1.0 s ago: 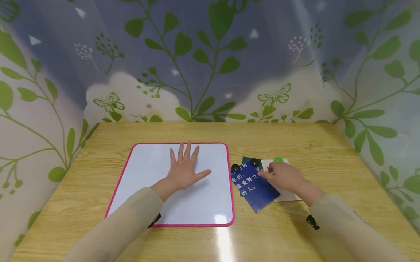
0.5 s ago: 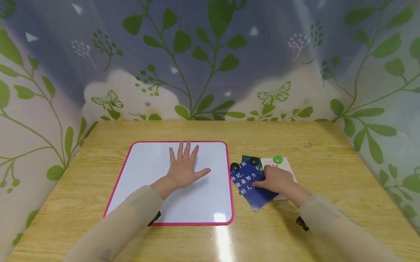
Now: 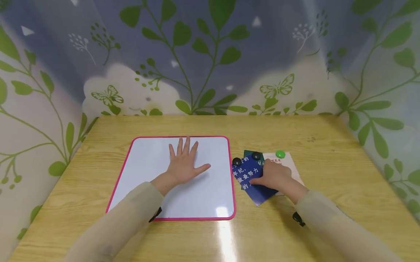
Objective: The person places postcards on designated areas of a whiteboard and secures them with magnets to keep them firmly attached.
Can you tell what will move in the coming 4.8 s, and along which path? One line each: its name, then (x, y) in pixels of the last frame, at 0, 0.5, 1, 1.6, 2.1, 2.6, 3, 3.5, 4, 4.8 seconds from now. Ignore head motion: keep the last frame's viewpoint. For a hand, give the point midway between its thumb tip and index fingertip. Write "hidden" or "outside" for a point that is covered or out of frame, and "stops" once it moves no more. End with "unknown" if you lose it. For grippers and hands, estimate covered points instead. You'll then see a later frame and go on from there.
blue postcard: (255, 180) (254, 179) (255, 179) (257, 179) (266, 180) (266, 175) (236, 171) (215, 172) (211, 174) (211, 174)
right hand: (256, 173) (256, 173) (255, 173) (262, 170) (271, 169) (273, 167) (245, 163) (226, 167) (226, 167) (249, 156)

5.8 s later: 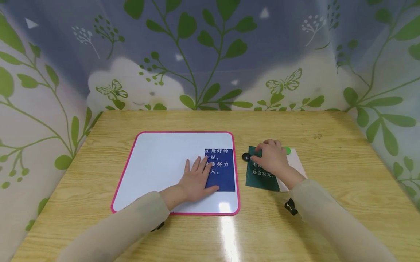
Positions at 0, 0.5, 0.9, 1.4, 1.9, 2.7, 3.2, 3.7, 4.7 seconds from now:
round black magnet: (246, 156) (246, 156) (246, 156) (242, 150) (228, 146) (218, 150) stops
right hand: (252, 154) (246, 155) (244, 154) (241, 150) (227, 147) (217, 149) (220, 148) (247, 145) (285, 158)

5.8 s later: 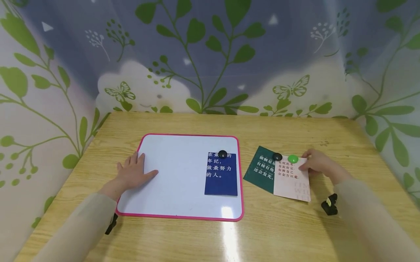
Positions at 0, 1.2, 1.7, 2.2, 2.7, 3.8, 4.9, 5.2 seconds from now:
pale pink postcard: (292, 178) hidden (299, 169) (269, 165) (225, 163) (189, 168) stops

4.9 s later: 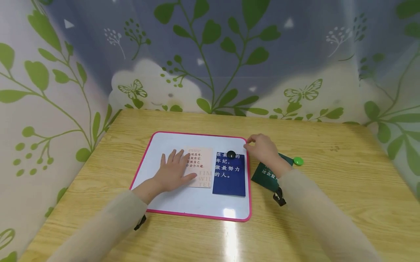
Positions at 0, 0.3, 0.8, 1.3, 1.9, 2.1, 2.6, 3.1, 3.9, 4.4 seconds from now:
round green magnet: (298, 161) (298, 161) (297, 161) (296, 161) (298, 159) (297, 159) (284, 152) (261, 145) (220, 145) (206, 148)
left hand: (193, 162) (199, 169) stops
right hand: (244, 144) (252, 145) (270, 148) (292, 152) (294, 160) (294, 159) (281, 153) (258, 145) (221, 146) (206, 147)

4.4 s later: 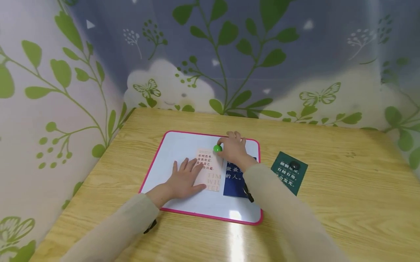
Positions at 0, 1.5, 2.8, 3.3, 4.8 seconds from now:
dark green postcard: (289, 172) (289, 172) (289, 172) (295, 174) (327, 179)
left hand: (205, 172) (205, 172) (192, 163) (179, 158) (170, 159)
right hand: (218, 148) (240, 153) (295, 169) (298, 168) (326, 158)

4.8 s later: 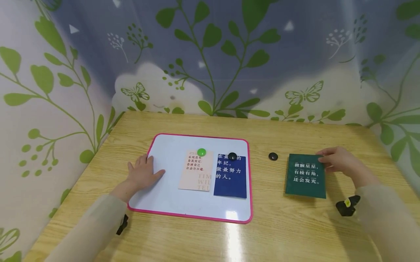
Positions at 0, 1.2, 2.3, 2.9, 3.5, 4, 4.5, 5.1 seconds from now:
dark green postcard: (306, 175) (273, 169) (201, 166) (180, 168) (175, 169) (173, 168) (170, 168) hidden
pink-framed whiteboard: (195, 177) (207, 180) stops
left hand: (160, 162) (169, 165) (163, 160) (163, 162) (164, 165) unknown
right hand: (312, 155) (282, 148) (217, 145) (198, 147) (192, 148) (192, 144) (207, 140) (224, 140)

